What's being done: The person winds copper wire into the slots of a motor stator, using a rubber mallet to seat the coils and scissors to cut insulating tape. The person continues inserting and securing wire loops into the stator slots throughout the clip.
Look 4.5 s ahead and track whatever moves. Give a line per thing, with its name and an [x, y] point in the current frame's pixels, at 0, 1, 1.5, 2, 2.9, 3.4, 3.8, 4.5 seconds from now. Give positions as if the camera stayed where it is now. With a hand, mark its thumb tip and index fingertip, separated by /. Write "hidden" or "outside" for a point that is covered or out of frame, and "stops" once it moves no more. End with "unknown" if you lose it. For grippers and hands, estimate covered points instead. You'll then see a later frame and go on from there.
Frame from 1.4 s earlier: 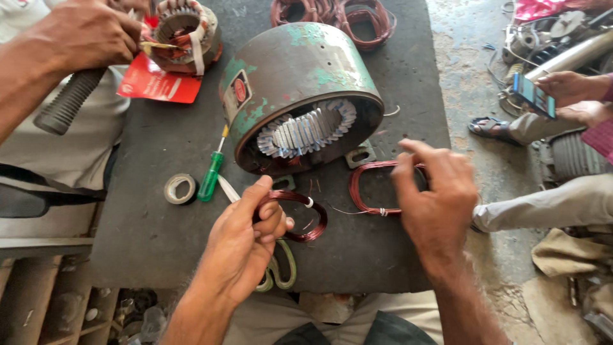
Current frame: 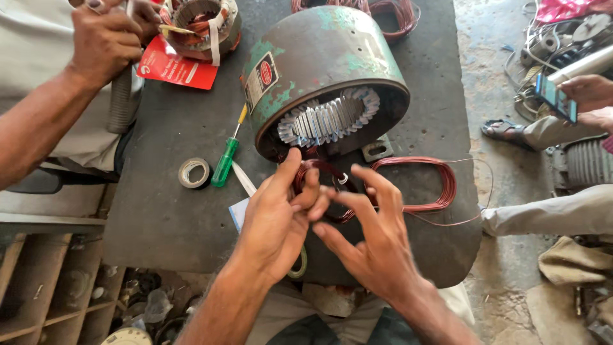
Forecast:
small copper wire coil: [324, 190] [322, 172] [332, 177] [333, 182] [334, 166] [343, 150] [329, 139] [315, 158]
left hand: [289, 154]/[312, 179] [318, 171]/[337, 163] [295, 146]/[330, 176] [291, 146]/[295, 179] [325, 163]/[338, 169] [268, 126]/[272, 129] [270, 92]/[279, 90] [254, 109]/[264, 115]
right hand: [321, 228]/[335, 199] [334, 210]/[333, 218] [334, 220]/[332, 200] [326, 209]/[336, 180] [328, 190]/[330, 173] [324, 175]/[329, 164] [310, 150]/[322, 149] [304, 161]/[313, 157]

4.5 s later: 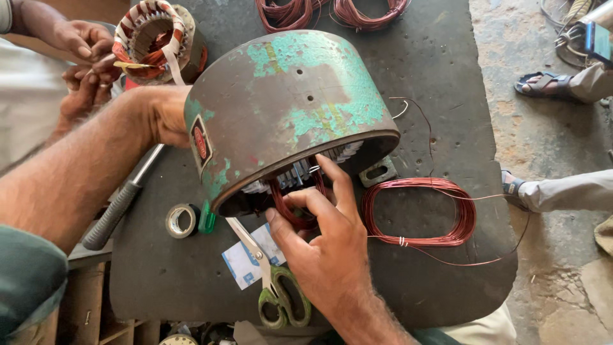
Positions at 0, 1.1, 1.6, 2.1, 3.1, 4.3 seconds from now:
small copper wire coil: [298, 192] [295, 179] [293, 175] [293, 176] [291, 180] [289, 181]
left hand: [225, 139]/[241, 139] [239, 128]/[259, 129] [231, 141]/[253, 137] [241, 131]/[259, 130] [240, 130]/[257, 130] [236, 131]/[260, 126]
right hand: [274, 217]/[286, 206] [268, 194]/[286, 188] [272, 199]/[287, 192] [266, 198]/[284, 187] [269, 205]/[283, 200] [258, 208]/[277, 201]

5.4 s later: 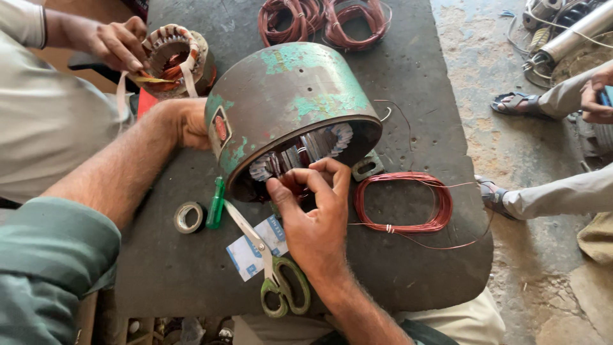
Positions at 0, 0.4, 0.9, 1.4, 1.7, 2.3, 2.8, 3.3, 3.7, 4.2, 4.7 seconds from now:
small copper wire coil: [291, 171] [294, 173] [294, 166] [287, 175] [289, 174] [290, 168] [297, 165] [292, 162] [293, 160] [295, 155] [300, 152]
left hand: [236, 139]/[259, 136] [251, 127]/[265, 132] [237, 141]/[254, 139] [232, 139]/[245, 137] [240, 132]/[256, 134] [249, 131]/[267, 131] [250, 124]/[266, 126] [251, 122]/[265, 125] [249, 127]/[263, 131] [251, 125]/[262, 129] [256, 117]/[267, 124]
right hand: [273, 185]/[286, 182] [279, 185]/[289, 174] [274, 174]/[286, 169] [274, 189]/[281, 182] [275, 183]/[286, 179] [274, 182]/[284, 178] [277, 170]/[285, 165] [278, 176]/[288, 173] [284, 168]/[289, 166] [286, 165]/[292, 164] [291, 167]/[294, 151]

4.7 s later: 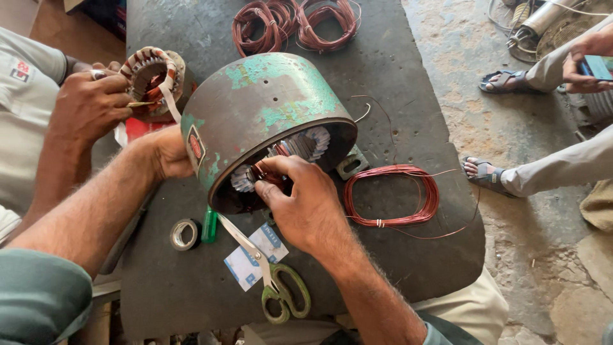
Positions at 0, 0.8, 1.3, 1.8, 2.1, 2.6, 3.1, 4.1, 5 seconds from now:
small copper wire coil: [271, 167] [269, 173] [265, 174] [264, 179] [261, 180] [263, 176] [265, 172] [257, 176] [253, 180]
left hand: [226, 137]/[239, 142] [218, 149]/[232, 149] [224, 137]/[235, 143] [224, 137]/[237, 144] [222, 144]/[238, 148] [223, 147]/[239, 150] [222, 140]/[240, 142] [218, 147]/[235, 145] [217, 142]/[233, 144]
right hand: [257, 184]/[260, 168] [251, 199]/[264, 189] [249, 191]/[258, 180] [254, 199]/[262, 194] [252, 199]/[260, 191] [250, 200]/[262, 195] [249, 192]/[256, 174] [248, 183]/[256, 171] [245, 186]/[255, 168]

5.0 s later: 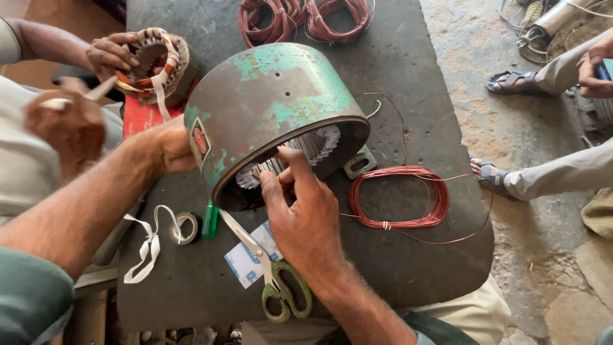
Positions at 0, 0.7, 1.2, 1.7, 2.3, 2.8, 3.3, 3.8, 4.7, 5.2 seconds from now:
small copper wire coil: [272, 171] [281, 167] [278, 172] [278, 174] [284, 166] [286, 186] [290, 179] [269, 187] stops
green-handled scissors: [265, 260] [265, 260] [265, 260] [265, 260] [265, 260] [265, 260] [265, 260] [265, 260] [288, 268] [334, 294]
left hand: [232, 128]/[247, 131] [231, 144]/[245, 145] [231, 145]/[246, 141] [230, 144]/[244, 141] [230, 144]/[247, 141] [227, 151]/[244, 147] [229, 138]/[245, 133] [190, 121]/[204, 122] [251, 279]/[216, 264] [241, 279]/[205, 259]
right hand: [264, 176]/[274, 158] [267, 186]/[273, 165] [269, 203]/[267, 183] [266, 179]/[276, 182] [271, 189]/[270, 166] [273, 217]/[274, 194] [279, 232]/[274, 192] [302, 264]/[295, 240] [292, 320]/[319, 311] outside/[340, 335]

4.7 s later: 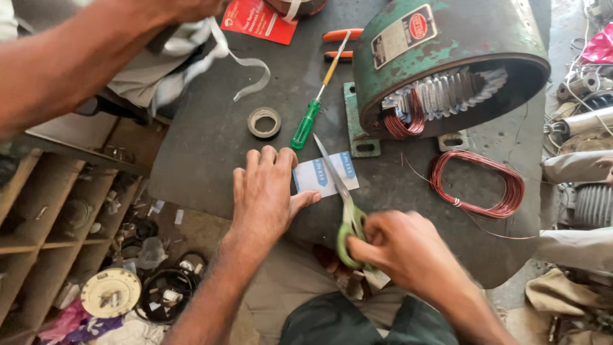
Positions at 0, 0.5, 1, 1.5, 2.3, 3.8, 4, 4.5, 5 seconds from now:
green-handled scissors: [348, 203] [362, 249] [359, 249] [359, 268] [336, 251] [337, 248] [336, 248] [332, 234] [331, 222]
white and blue insulating paper: [325, 175] [319, 176] [320, 174] [329, 162] [333, 176] [335, 176] stops
left hand: [315, 196]/[291, 165] [310, 190]/[290, 154] [317, 198]/[292, 165] [306, 171]/[302, 166] [305, 177]/[303, 174] [305, 178]/[302, 173] [305, 179]/[304, 174] [305, 180]/[302, 172] [306, 181]/[307, 175]
right hand: [351, 243]/[374, 248] [367, 297]/[357, 284] [363, 297]/[354, 288] [356, 325]/[359, 310] [322, 293]/[334, 294] [323, 284]/[335, 289] [320, 282]/[333, 289] [316, 269]/[326, 279] [313, 257]/[327, 273]

